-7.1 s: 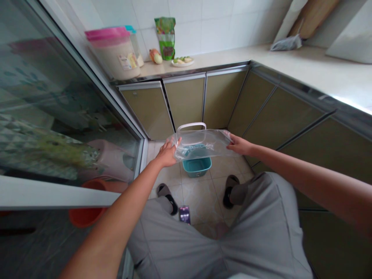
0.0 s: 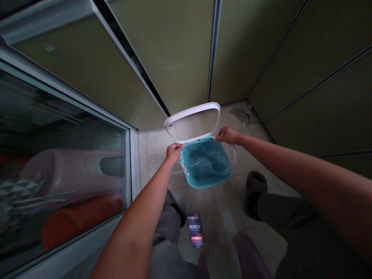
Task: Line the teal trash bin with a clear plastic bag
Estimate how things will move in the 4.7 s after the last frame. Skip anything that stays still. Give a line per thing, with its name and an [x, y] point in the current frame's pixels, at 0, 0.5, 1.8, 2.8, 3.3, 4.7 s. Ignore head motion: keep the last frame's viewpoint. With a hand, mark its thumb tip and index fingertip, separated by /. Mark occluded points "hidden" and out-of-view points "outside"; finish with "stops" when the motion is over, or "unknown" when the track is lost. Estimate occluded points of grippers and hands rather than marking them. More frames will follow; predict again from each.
left hand: [185, 144]/[183, 147] [185, 145]/[181, 147] [171, 147]/[172, 147] [190, 178]/[188, 171] [189, 177]/[190, 177] [185, 195]/[186, 199]
right hand: [213, 140]/[218, 139] [215, 141]/[217, 139] [227, 126]/[225, 122] [227, 180]/[222, 169] [237, 169]/[235, 170] [243, 171]/[242, 173]

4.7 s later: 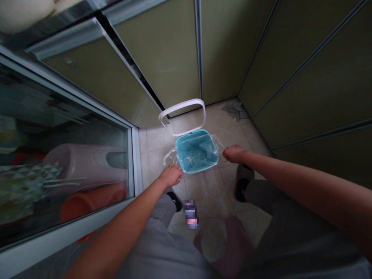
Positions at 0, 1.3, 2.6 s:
left hand: [179, 177]/[179, 180] [174, 147]/[176, 142] [168, 132]/[169, 132]
right hand: [228, 157]/[228, 159] [211, 134]/[211, 131] [212, 134]/[215, 130]

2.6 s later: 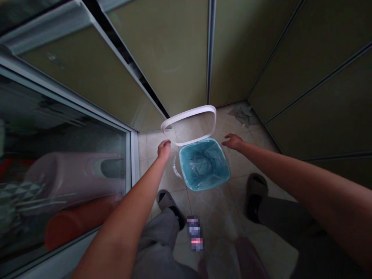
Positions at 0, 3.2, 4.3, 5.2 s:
left hand: [171, 141]/[172, 140] [186, 181]/[180, 160] stops

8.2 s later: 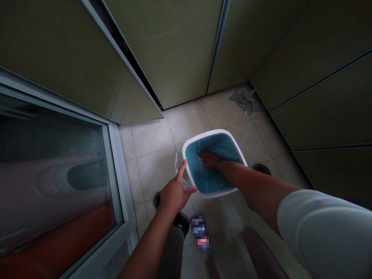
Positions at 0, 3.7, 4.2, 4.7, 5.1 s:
left hand: [195, 188]/[183, 162] [218, 247]/[190, 196] unknown
right hand: [204, 164]/[198, 158] [274, 206]/[260, 183] unknown

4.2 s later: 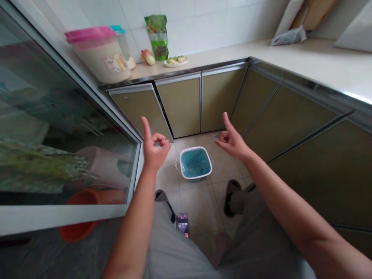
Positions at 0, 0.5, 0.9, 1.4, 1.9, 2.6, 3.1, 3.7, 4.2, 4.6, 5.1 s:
white hinged bin rim: [195, 163] [195, 163] [195, 163] [195, 163] [195, 164] [187, 152] [188, 139] stops
left hand: [172, 148]/[149, 125] [180, 146]/[163, 129] [185, 171]/[187, 165] [189, 193]/[190, 184] [186, 198]/[187, 186] [181, 194]/[184, 180] [180, 191]/[185, 179] [181, 177]/[183, 176] [176, 167]/[180, 173] unknown
right hand: [217, 147]/[228, 116] [215, 144]/[222, 123] [203, 165]/[199, 162] [208, 178]/[203, 177] [209, 176]/[204, 177] [203, 152]/[201, 151] [199, 137]/[196, 128] [203, 140]/[200, 128] [218, 163]/[217, 165] [211, 161]/[210, 162] [216, 151]/[217, 153]

